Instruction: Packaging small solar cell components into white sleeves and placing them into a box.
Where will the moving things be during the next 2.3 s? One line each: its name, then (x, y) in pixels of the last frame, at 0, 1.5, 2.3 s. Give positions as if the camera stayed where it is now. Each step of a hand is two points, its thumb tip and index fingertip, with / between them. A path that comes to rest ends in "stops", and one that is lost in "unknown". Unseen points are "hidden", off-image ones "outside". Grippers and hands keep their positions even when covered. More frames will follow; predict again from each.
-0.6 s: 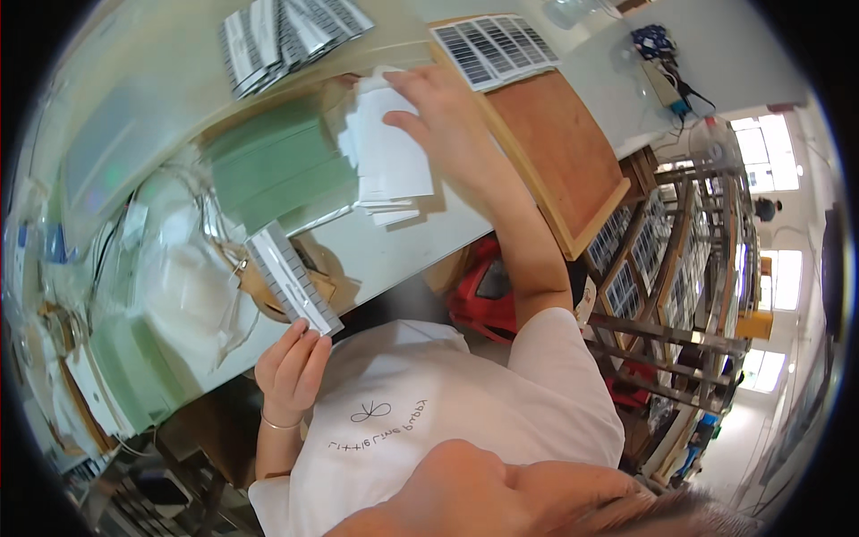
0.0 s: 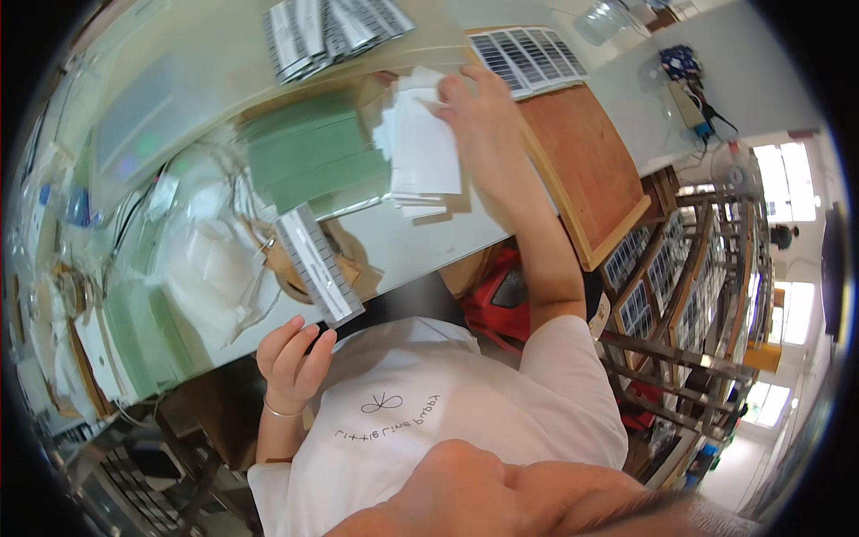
dark gridded solar cell strip: (319, 264) hidden (279, 268)
white paper sleeve: (425, 144) (324, 262) (282, 269)
left hand: (320, 332)/(330, 335) (342, 321)/(340, 319) (226, 314)/(222, 295)
right hand: (447, 108)/(451, 92) (324, 222)/(306, 219) (333, 236)/(328, 195)

